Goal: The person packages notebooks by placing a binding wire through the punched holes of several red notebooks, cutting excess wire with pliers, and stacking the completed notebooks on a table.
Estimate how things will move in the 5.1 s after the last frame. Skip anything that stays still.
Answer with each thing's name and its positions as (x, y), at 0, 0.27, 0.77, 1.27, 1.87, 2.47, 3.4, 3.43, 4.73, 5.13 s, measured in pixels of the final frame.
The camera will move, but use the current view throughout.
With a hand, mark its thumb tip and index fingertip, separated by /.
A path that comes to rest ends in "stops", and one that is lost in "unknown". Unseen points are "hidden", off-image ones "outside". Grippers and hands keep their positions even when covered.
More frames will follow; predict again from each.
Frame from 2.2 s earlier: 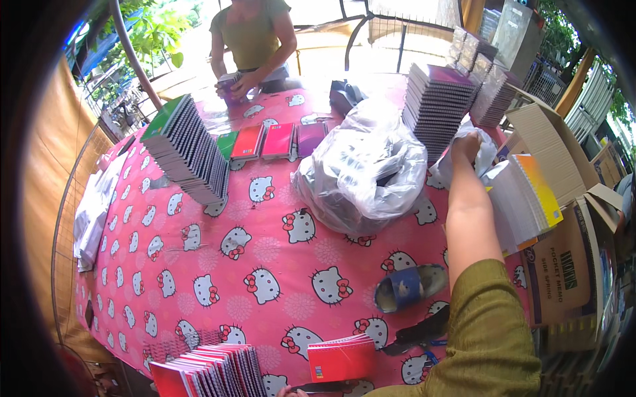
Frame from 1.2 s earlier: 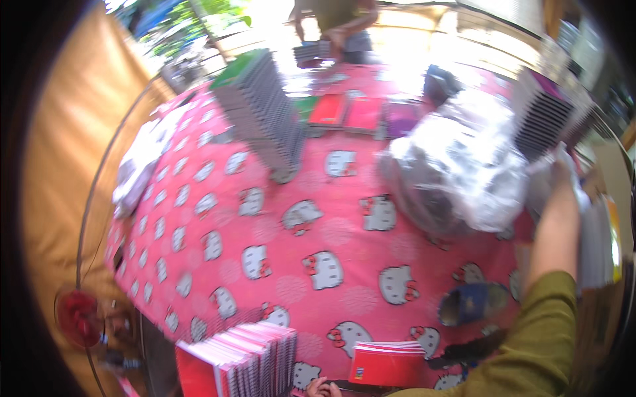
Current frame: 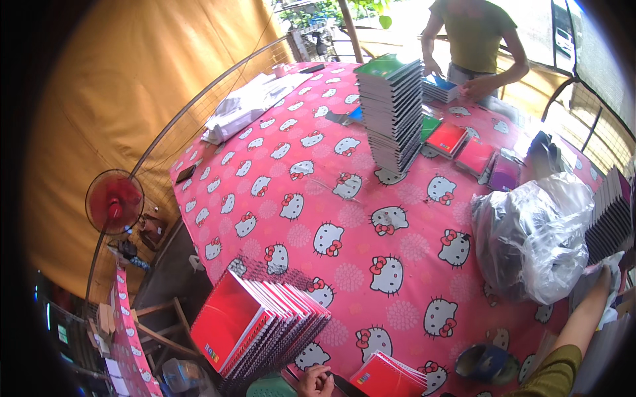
bundle of black spiral wires: hidden hidden hidden hidden (612, 269) (596, 285) (595, 284) (594, 285) (626, 251) (628, 269)
small white plastic bag: (601, 288) (598, 287) (596, 287) (595, 287) (593, 286) (585, 287) (584, 288) (583, 289) (587, 283) (587, 283)

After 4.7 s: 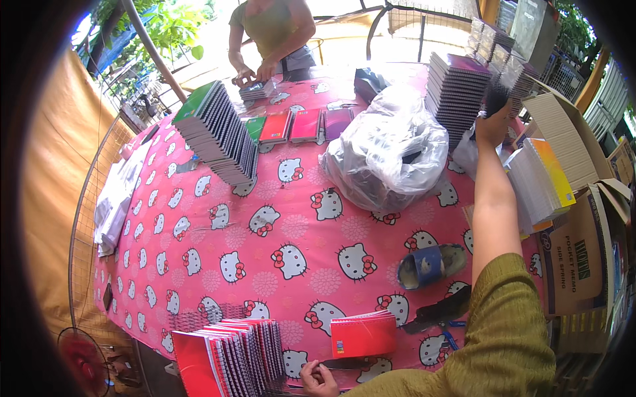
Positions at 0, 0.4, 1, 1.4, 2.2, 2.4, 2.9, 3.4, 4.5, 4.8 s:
bundle of black spiral wires: (496, 103) (510, 113) (500, 120) (494, 118) (497, 124) (497, 118) (408, 314) outside (423, 387) (476, 330)
left hand: (319, 367)/(311, 362) (320, 368)/(312, 364) (339, 319)/(337, 313) (465, 167)/(461, 153) (469, 161)/(462, 158) (467, 167)/(459, 160) (428, 334)/(393, 265) outside outside/(454, 394) (472, 373)/(482, 374)
right hand: (484, 116)/(508, 105) (491, 115)/(521, 113) (485, 120)/(518, 119) (480, 120)/(510, 111) (483, 117)/(511, 118) (478, 119)/(510, 110) (416, 360)/(391, 308) outside/(383, 379) (416, 359)/(423, 327) (495, 321)/(476, 333)

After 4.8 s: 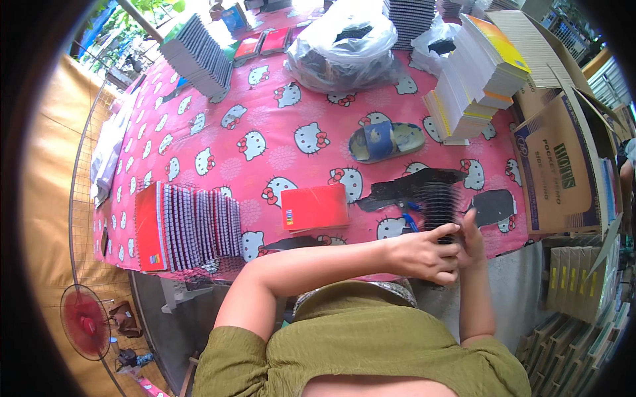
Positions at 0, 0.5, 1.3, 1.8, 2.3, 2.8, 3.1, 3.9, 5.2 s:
bundle of black spiral wires: (440, 213) (461, 189) (456, 199) stops
blue slipper: (387, 140) (387, 140) (387, 140) (387, 140) (387, 140) (387, 140) (387, 140) (387, 140) (348, 175)
red notebook: (314, 207) (314, 207) (313, 203) (303, 209) (303, 211) (304, 214) (304, 213) (303, 214) (308, 217)
black spiral wire: hidden hidden (419, 183) (377, 193) (369, 201) (358, 202) (355, 202) (351, 202) (351, 207)
left hand: (439, 268)/(450, 270) (435, 243)/(467, 233) (338, 191)/(336, 180) (336, 207)/(333, 190) (336, 209)/(329, 199) (330, 214)/(324, 205) (330, 213)/(326, 206) (330, 214)/(323, 201) (327, 211)/(312, 196)
right hand: (462, 207)/(441, 218) (462, 186)/(480, 176) (408, 191)/(407, 178) (362, 202)/(359, 189) (349, 205)/(346, 193) (337, 205)/(340, 198) (340, 202)/(340, 199) (336, 209)/(338, 201) (365, 181)/(361, 167)

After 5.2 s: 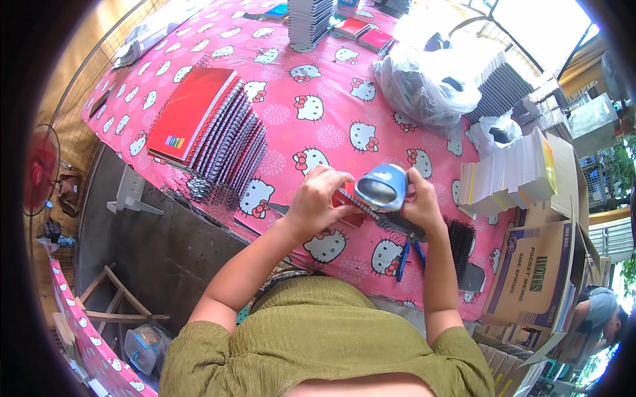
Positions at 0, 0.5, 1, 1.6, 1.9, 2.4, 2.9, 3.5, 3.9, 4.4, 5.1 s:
blue slipper: (386, 188) (368, 170) (407, 185) stops
blue-handled pliers: (409, 253) (409, 253) (409, 253) (414, 246) (388, 233) (352, 219) (395, 256) (406, 256) (415, 255) stops
red notebook: (346, 201) (337, 201) (344, 199) (340, 172) (343, 175) (340, 174) (354, 210) (189, 115) (183, 116) (190, 109) (190, 109)
black spiral wire: (376, 214) (347, 202) (352, 189) (341, 155) (344, 160) (345, 164) (362, 210) (216, 125) (199, 131) (210, 118) (210, 118)
left hand: (352, 207)/(349, 187) (319, 189)/(320, 172) (329, 188)/(327, 177) (327, 163)/(321, 161) (325, 168)/(317, 168) (331, 193)/(328, 186) (350, 217)/(349, 201) (116, 153)/(139, 120) (117, 152)/(152, 132) (131, 137)/(172, 113) (114, 122)/(148, 101)
right hand: (394, 201)/(398, 187) (372, 181)/(379, 167) (421, 204)/(432, 190) (406, 253)/(414, 239) (385, 244)/(392, 222) (353, 229)/(354, 209) (389, 255)/(402, 235) (221, 83)/(236, 62) (204, 76)/(222, 74) (214, 147)/(253, 95) (256, 180)/(276, 134)

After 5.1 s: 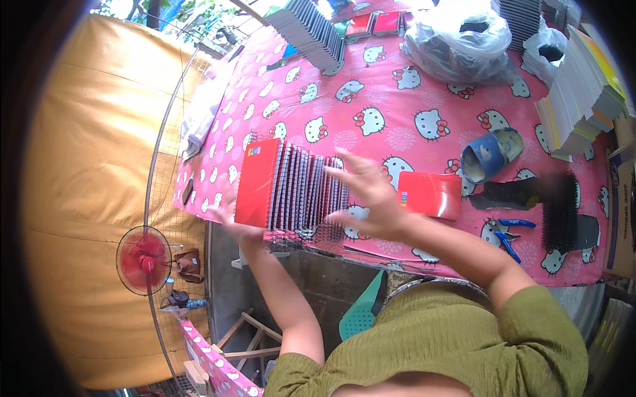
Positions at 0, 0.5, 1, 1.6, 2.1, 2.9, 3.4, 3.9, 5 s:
blue slipper: (492, 154) (492, 154) (492, 154) (492, 154) (492, 154) (492, 153) (482, 165) (460, 158) (454, 122)
red notebook: (429, 196) (435, 195) (429, 189) (430, 188) (430, 187) (435, 193) (437, 193) (431, 197) (446, 171)
black spiral wire: hidden (552, 191) (500, 193) (493, 193) (488, 195) (493, 199) (484, 201) (447, 197) (462, 155)
left hand: (205, 208)/(227, 180) (433, 180)/(436, 163) (437, 191)/(435, 183) (440, 191)/(434, 182) (438, 194)/(435, 181) (441, 201)/(439, 185) (446, 201)/(439, 187) (420, 189)/(407, 171) (421, 149)/(420, 133)
right hand: (342, 211)/(343, 165) (546, 196)/(551, 192) (484, 197)/(481, 186) (470, 195)/(470, 187) (453, 193)/(460, 182) (517, 163)/(503, 133) (489, 178)/(494, 165) (469, 172)/(470, 154) (470, 141)/(455, 122)

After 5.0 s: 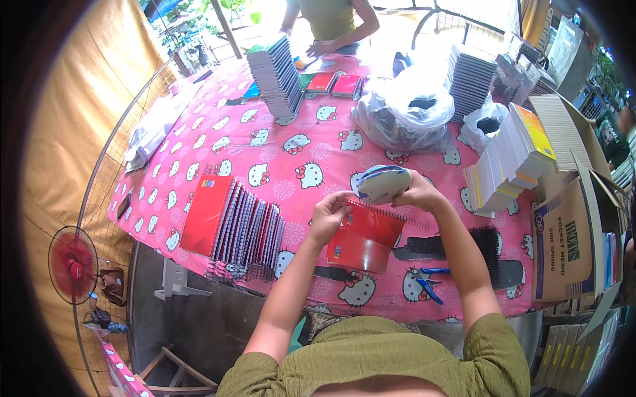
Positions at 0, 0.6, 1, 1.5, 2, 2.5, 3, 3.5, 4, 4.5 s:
blue slipper: (384, 185) (391, 223) (378, 214) (409, 204) stops
blue-handled pliers: (427, 280) (427, 280) (427, 280) (427, 280) (426, 277) (358, 270) (395, 268) (420, 287) stops
red notebook: (372, 226) (366, 250) (367, 249) (376, 241) (365, 223) (337, 224) (259, 231) (208, 211) stops
black spiral wire: (388, 213) (392, 249) (379, 245) (377, 233) (367, 219) (340, 220) (232, 208) (226, 214) stops
black spiral wire: hidden hidden hidden hidden hidden hidden hidden hidden (475, 234) (432, 245)
left hand: (351, 207)/(351, 192) (349, 244)/(350, 230) (345, 244)/(345, 231) (355, 243)/(351, 233) (353, 235)/(344, 229) (337, 247)/(325, 248) (217, 247)/(213, 265) (175, 225)/(173, 221) (237, 246)/(222, 229) (369, 229)/(370, 222)
right hand: (395, 202)/(384, 184) (395, 238)/(391, 221) (396, 222)/(393, 208) (432, 243)/(440, 222) (424, 291)/(433, 267) (363, 280)/(368, 250) (394, 280)/(393, 258) (423, 278)/(435, 256) (457, 239)/(461, 232) (408, 248)/(409, 238)

